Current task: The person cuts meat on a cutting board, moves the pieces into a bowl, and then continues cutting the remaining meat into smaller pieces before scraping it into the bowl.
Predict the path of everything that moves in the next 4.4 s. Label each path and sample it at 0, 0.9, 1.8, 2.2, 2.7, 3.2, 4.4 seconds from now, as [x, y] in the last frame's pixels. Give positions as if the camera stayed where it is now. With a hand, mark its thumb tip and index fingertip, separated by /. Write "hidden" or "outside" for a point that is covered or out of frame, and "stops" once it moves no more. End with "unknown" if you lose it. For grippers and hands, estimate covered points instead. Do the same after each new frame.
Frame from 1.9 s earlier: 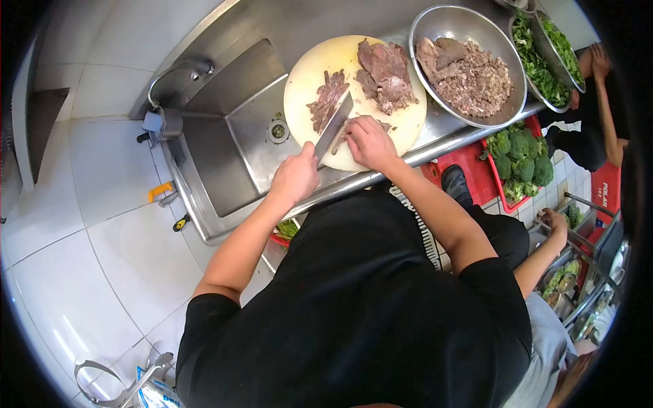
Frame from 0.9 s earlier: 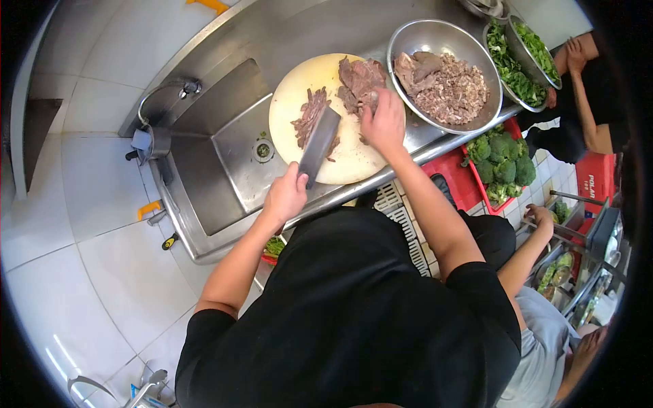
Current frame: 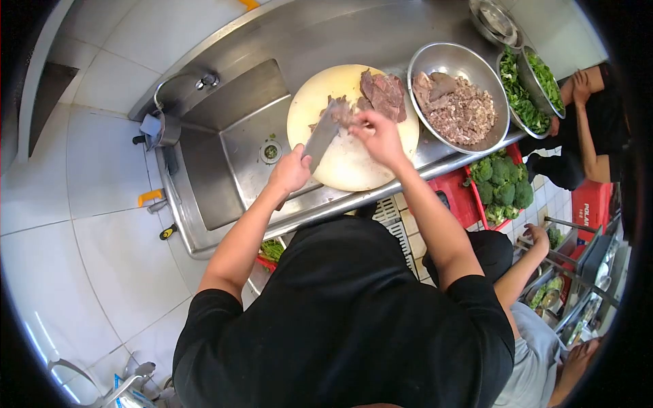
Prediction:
steel cleaver: [322, 136] [349, 152] [328, 151] [340, 139] [342, 144] [342, 143] [335, 169]
small slice of cooked meat: [353, 119] [350, 172] [341, 165] [341, 165] [338, 169] [338, 172] [344, 175]
left hand: [309, 158]/[302, 155] [321, 173]/[316, 168] [304, 176]/[297, 172] [318, 168]/[312, 164] [320, 175]/[315, 169] [321, 173]/[315, 167] [318, 200]/[311, 194]
right hand: [352, 128]/[355, 123] [356, 164]/[356, 160] [350, 172]/[349, 160] [348, 169]/[348, 158] [343, 169]/[344, 163] [345, 167]/[346, 162] [350, 171]/[351, 168]

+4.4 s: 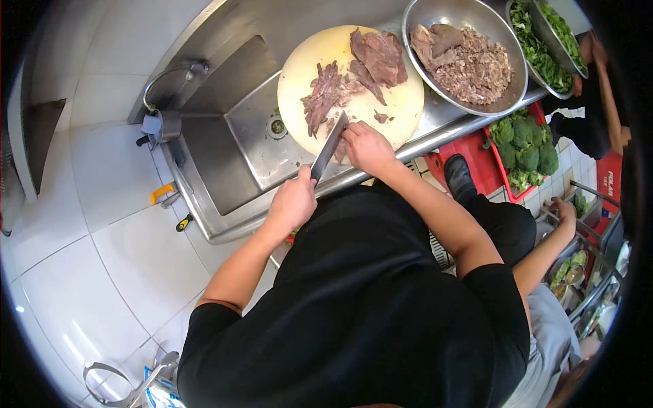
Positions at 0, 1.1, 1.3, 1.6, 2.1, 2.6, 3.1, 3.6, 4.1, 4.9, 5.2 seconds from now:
steel cleaver: [330, 145] [335, 140] [343, 123] [333, 142] [340, 128] [342, 134] [322, 131] [327, 119] [324, 118] [339, 111] [335, 131]
small slice of cooked meat: [341, 150] hidden hidden hidden [345, 144] [349, 143] [344, 137] hidden hidden hidden hidden
left hand: [314, 180]/[306, 174] [317, 177]/[310, 172] [325, 160]/[318, 153] [315, 178]/[308, 172] [323, 165]/[315, 160] [327, 170]/[319, 164] [307, 165]/[300, 165] [308, 147]/[301, 145] [310, 155]/[303, 151] [321, 146]/[315, 140] [317, 167]/[310, 162]
right hand: [348, 144]/[350, 141] [342, 157]/[342, 151] [342, 155]/[341, 150] [345, 152]/[344, 148] [358, 144]/[354, 139] [357, 144]/[356, 142] [374, 96]/[358, 85] [345, 73]/[345, 66] [351, 140]/[347, 131] stops

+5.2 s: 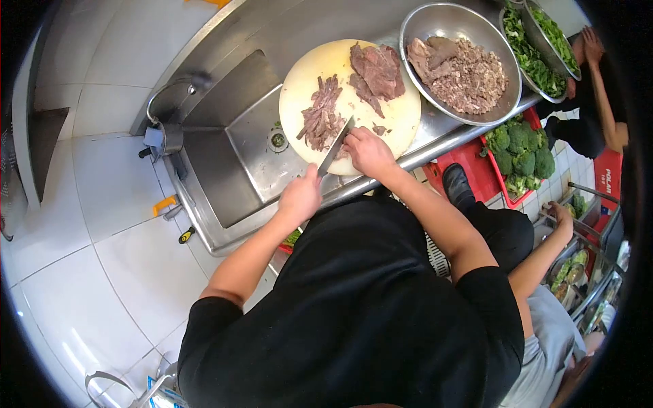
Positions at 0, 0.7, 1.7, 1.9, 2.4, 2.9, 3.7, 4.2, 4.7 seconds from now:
steel cleaver: [337, 145] [345, 139] [355, 145] [358, 146] [296, 92] [341, 122] [350, 126] [338, 163] [347, 152]
pile of cooked meat strips: [320, 112] [320, 112] [320, 112] [320, 112] [319, 120] [331, 138] [341, 142] [337, 137] [333, 138]
left hand: [319, 180]/[313, 175] [324, 173]/[318, 167] [337, 182]/[329, 176] [340, 180]/[332, 174] [280, 130]/[277, 127] [307, 148]/[310, 141] [310, 146]/[310, 141] [303, 167]/[293, 166] [311, 152]/[299, 148]
right hand: [348, 150]/[348, 146] [361, 150]/[357, 146] [369, 156]/[365, 153] [368, 156]/[367, 154] [344, 137]/[347, 132] [383, 93]/[378, 74] [386, 79]/[379, 70] [333, 106]/[343, 116] [346, 122]/[351, 127]

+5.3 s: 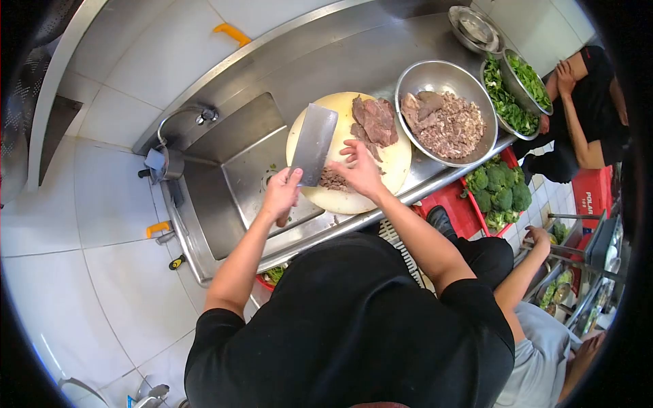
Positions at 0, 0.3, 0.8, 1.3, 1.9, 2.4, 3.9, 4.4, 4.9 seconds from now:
steel cleaver: [313, 145] [310, 138] [299, 149] [301, 148] [295, 148] [294, 153] [295, 173] [303, 181] [307, 171]
pile of cooked meat strips: [334, 178] [334, 178] [337, 176] [327, 178] [328, 177] [355, 174] [344, 178] stops
left hand: [300, 169]/[304, 178] [300, 164]/[306, 175] [289, 180]/[283, 176] [292, 183]/[286, 177] [287, 181]/[282, 176] [285, 185]/[279, 180] [290, 204]/[284, 202] [296, 215]/[290, 213] [298, 203]/[292, 200]
right hand: [333, 161]/[343, 150] [334, 156]/[337, 150] [335, 195]/[343, 159] [322, 190]/[334, 159] [322, 188]/[321, 168] [313, 176]/[317, 170] [343, 110]/[350, 89] [318, 180]/[319, 175] [320, 184]/[317, 178]

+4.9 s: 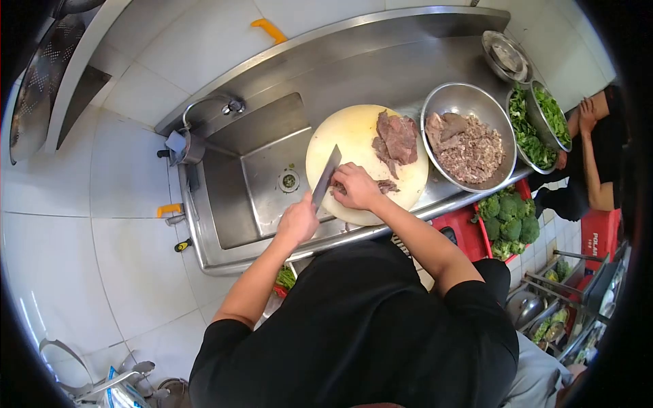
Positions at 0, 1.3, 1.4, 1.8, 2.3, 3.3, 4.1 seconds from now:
steel cleaver: [326, 175] [338, 176] [338, 170] [335, 176] [340, 182] [326, 184] [329, 187]
left hand: [314, 206]/[308, 202] [327, 207]/[321, 201] [325, 200]/[319, 195] [321, 206]/[316, 203] [325, 215]/[320, 210] [308, 211]/[304, 206] [312, 217]/[306, 213]
right hand: [337, 190]/[336, 184] [343, 193]/[345, 187] [343, 190]/[344, 185] [348, 182]/[348, 180] [348, 185]/[350, 184] [336, 194]/[336, 187] [337, 195]/[338, 191]

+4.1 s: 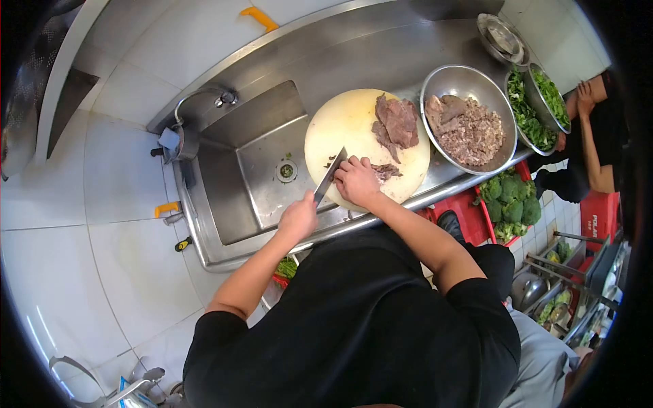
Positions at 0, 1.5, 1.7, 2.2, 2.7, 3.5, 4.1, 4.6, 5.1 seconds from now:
steel cleaver: [331, 174] [341, 174] [349, 159] [344, 156] [323, 161] [352, 162] [340, 177] [349, 159] [351, 160]
pile of cooked meat strips: [373, 171] [353, 173] [354, 173] [356, 176] [352, 174] [356, 176] [355, 176] [372, 174] [356, 176]
left hand: [314, 207]/[308, 203] [328, 204]/[321, 198] [334, 193]/[327, 187] [329, 184]/[322, 178] [315, 192]/[307, 188] [333, 195]/[327, 188] [323, 209]/[317, 202] [330, 185]/[323, 178] [332, 189]/[326, 183]
right hand: [339, 183]/[340, 179] [355, 172]/[356, 170] [354, 173]/[355, 171] [350, 184]/[352, 175] [353, 160]/[357, 160] [358, 168]/[359, 167] [361, 173]/[362, 166] [341, 201]/[344, 190] [365, 161]/[368, 161]

